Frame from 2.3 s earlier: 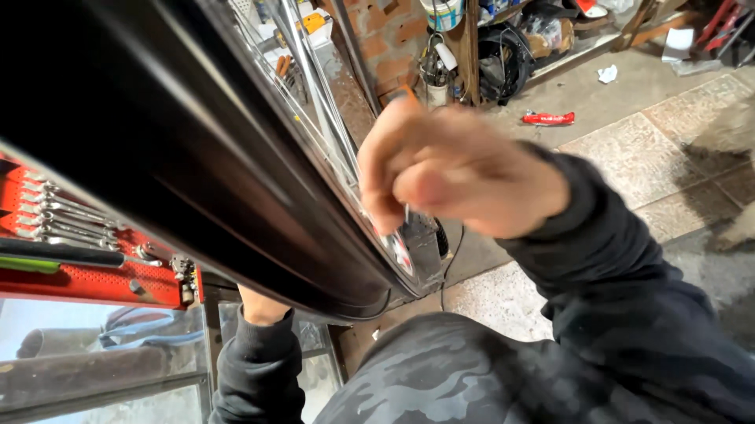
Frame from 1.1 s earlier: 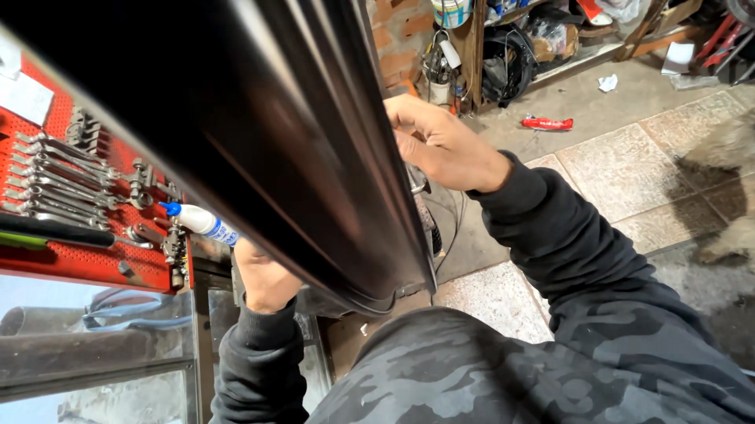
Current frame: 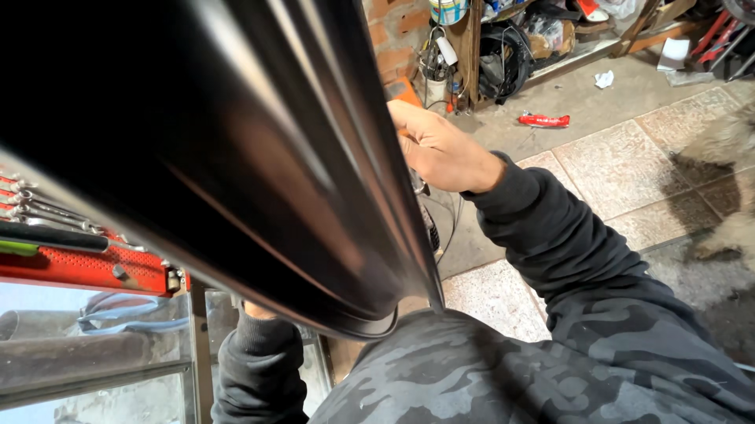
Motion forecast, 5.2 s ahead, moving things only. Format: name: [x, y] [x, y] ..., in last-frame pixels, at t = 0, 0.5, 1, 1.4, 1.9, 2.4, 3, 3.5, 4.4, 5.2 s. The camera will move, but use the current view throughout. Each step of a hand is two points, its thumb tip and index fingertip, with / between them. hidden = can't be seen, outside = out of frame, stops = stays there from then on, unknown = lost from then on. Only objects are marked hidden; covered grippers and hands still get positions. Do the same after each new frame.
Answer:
black-rimmed spoked bicycle wheel: [283, 165] [283, 165] [295, 165] [317, 160] [308, 170] [299, 175] [294, 168] [289, 177] [463, 145] outside
left hand: [270, 255]/[269, 239] [265, 257]/[269, 239] [258, 249]/[268, 232] [300, 244]/[290, 230] [275, 259]/[263, 237] [276, 253]/[254, 230] [280, 269]/[262, 258] [281, 276]/[262, 273] [308, 229]/[282, 241] unknown
right hand: [382, 136]/[362, 125] [387, 142]/[361, 121] [384, 146]/[369, 137] [436, 222]/[406, 216] [407, 159]/[399, 143] [411, 226]/[405, 201] [405, 160]/[383, 123] [395, 119]/[361, 102] [461, 88]/[408, 112] unknown

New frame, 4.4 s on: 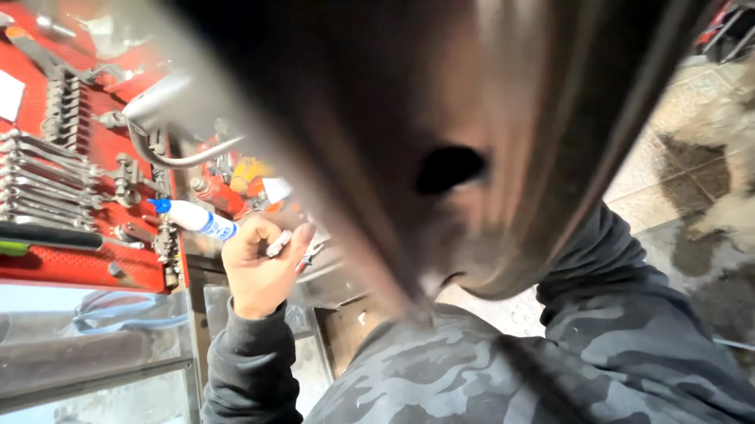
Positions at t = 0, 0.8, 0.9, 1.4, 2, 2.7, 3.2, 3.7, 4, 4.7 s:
black-rimmed spoked bicycle wheel: [460, 141] outside outside outside hidden outside hidden outside hidden hidden

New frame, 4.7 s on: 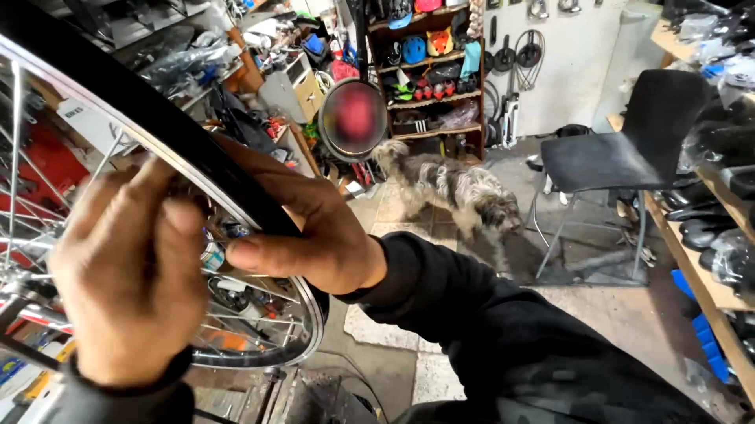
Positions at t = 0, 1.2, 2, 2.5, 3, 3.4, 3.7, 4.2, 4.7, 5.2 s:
black-rimmed spoked bicycle wheel: [153, 200] [224, 333] [218, 398] [196, 422] outside outside [194, 417] [237, 361] [130, 304] outside
round silver spoke wrench: hidden outside outside outside outside outside outside outside [165, 396] [39, 260]
left hand: [191, 207]/[192, 189] outside outside outside outside outside outside outside [199, 401]/[127, 381] [86, 280]/outside
right hand: [247, 259]/[218, 188] [236, 406]/outside outside outside [220, 389]/[180, 405] outside [256, 338]/[230, 351] [218, 363]/[220, 408] [317, 275]/[224, 312] [193, 290]/[143, 206]

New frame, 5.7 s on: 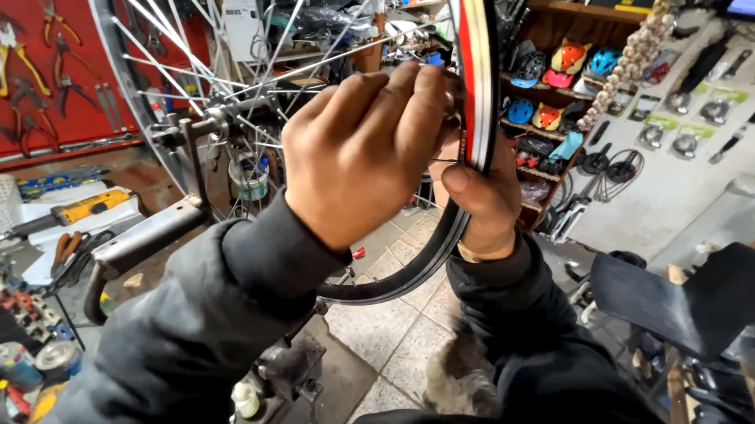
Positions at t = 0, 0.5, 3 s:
black-rimmed spoked bicycle wheel: [283, 94] [398, 160] [410, 206]
left hand: [451, 122]/[438, 65] [475, 131]/[502, 110] unknown
right hand: [459, 178]/[442, 113] [462, 188]/[477, 86] [410, 207]/[425, 140]

